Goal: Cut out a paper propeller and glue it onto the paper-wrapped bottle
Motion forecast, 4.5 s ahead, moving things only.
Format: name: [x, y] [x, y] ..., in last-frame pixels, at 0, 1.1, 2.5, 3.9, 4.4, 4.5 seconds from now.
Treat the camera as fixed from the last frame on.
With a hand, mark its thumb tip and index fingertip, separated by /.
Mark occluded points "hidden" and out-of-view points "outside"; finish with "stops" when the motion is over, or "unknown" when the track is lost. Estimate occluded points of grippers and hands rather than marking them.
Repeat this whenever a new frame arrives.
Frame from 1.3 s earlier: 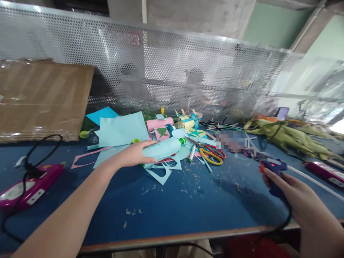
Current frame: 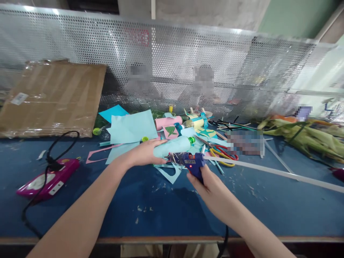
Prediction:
blue hot glue gun with long glue stick: [192, 162] [194, 161] [189, 163] [201, 163] [193, 164] [190, 164]
right hand: [190, 173]/[187, 163] [194, 173]/[191, 167] [187, 175]/[186, 169] [195, 172]/[192, 172] [185, 170]/[188, 183] [183, 170]/[186, 183]

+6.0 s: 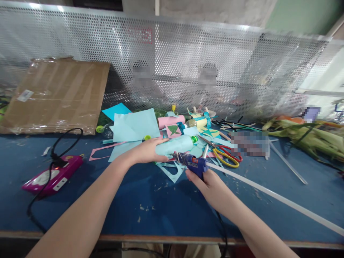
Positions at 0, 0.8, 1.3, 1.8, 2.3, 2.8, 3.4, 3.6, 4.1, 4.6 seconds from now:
blue hot glue gun with long glue stick: [194, 164] [196, 163] [201, 162] [195, 164] [191, 165] [198, 162] [199, 160] [201, 159] [205, 157] [205, 156]
right hand: [188, 169]/[188, 178] [189, 169]/[189, 172] [193, 167]/[193, 178] [187, 171]/[190, 181] [184, 173]/[182, 170] [190, 167]/[190, 170] [191, 166]/[192, 173] [193, 164]/[195, 175] [198, 161]/[195, 169] [197, 160]/[201, 175]

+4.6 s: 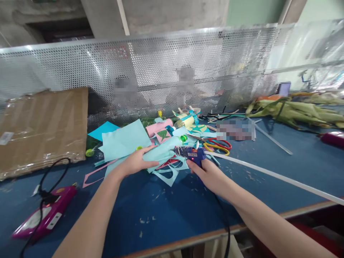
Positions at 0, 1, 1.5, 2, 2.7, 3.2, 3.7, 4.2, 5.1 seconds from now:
blue hot glue gun with long glue stick: [193, 155] [190, 159] [191, 156] [194, 155] [198, 157] [197, 155] [197, 156] [198, 157] [185, 165]
right hand: [187, 161]/[195, 174] [184, 164]/[186, 170] [185, 162]/[190, 174] [187, 159]/[188, 170] [189, 157]/[194, 166] [188, 159]/[191, 170] [187, 161]/[185, 170] [186, 164]/[186, 171] [177, 171]/[174, 168]

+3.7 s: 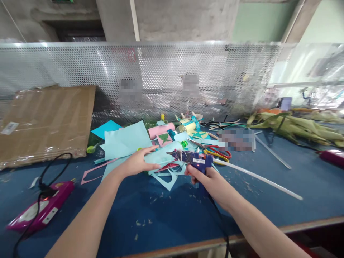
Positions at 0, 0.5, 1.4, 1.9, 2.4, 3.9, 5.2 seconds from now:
green bottle wrapped in light blue paper: [164, 155] [164, 155] [166, 154] [166, 154] [166, 153] [167, 151] [169, 150]
blue hot glue gun with long glue stick: [198, 162] [200, 163] [186, 169] [183, 173] [188, 170] [202, 159] [187, 173]
right hand: [188, 166]/[186, 175] [187, 169]/[186, 176] [177, 175]/[174, 172] [175, 178]/[175, 175] [180, 175]/[182, 175] [193, 161]/[193, 171] [182, 178]/[183, 175]

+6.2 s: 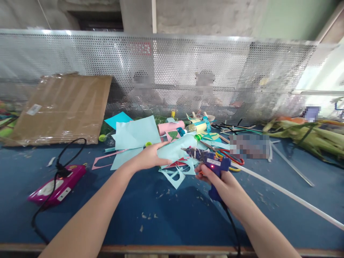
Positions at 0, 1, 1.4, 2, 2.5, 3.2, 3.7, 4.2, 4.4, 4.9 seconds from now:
green bottle wrapped in light blue paper: [178, 147] [174, 153] stops
blue hot glue gun with long glue stick: [215, 165] [217, 164] [220, 164] [222, 163] [223, 166] [211, 169] [213, 171] [213, 174] [213, 174] [212, 169]
left hand: [173, 162]/[171, 141] [205, 164]/[207, 161] [199, 158]/[198, 163] [202, 172]/[188, 187] [202, 171]/[204, 175] [220, 189]/[214, 182] [224, 192]/[218, 187] [225, 195]/[220, 194] [225, 196]/[219, 194] [224, 190]/[217, 186]
right hand: [201, 165]/[197, 170] [207, 164]/[202, 174] [219, 161]/[210, 170] [226, 159]/[219, 171] [223, 162]/[213, 172] [205, 173]/[198, 169] [246, 175]/[244, 180] [240, 176]/[242, 182] [240, 176]/[243, 184] [214, 176]/[207, 171]

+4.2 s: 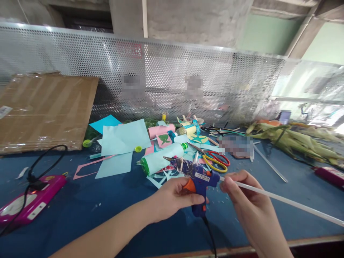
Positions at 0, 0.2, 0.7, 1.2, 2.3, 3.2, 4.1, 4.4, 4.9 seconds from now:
green bottle wrapped in light blue paper: [163, 158] [163, 158] [163, 158] [163, 158] [174, 148] [174, 145] stops
blue hot glue gun with long glue stick: [200, 178] [201, 179] [199, 174] [198, 165] [199, 174] [200, 172] [206, 165] [203, 170] [195, 178]
left hand: [211, 200]/[207, 198] [211, 201]/[206, 198] [210, 195]/[204, 190] [201, 195]/[192, 190] [168, 162]/[161, 146] [168, 161]/[160, 144] [166, 159]/[160, 142] [166, 159]/[160, 142] [167, 161]/[162, 144]
right hand: [225, 179]/[227, 184] [225, 179]/[228, 187] [201, 181]/[196, 175] [194, 166]/[190, 168] [191, 181]/[188, 180] [191, 180]/[190, 180] [195, 173]/[195, 166] [192, 177]/[190, 179] [187, 181]/[189, 190]

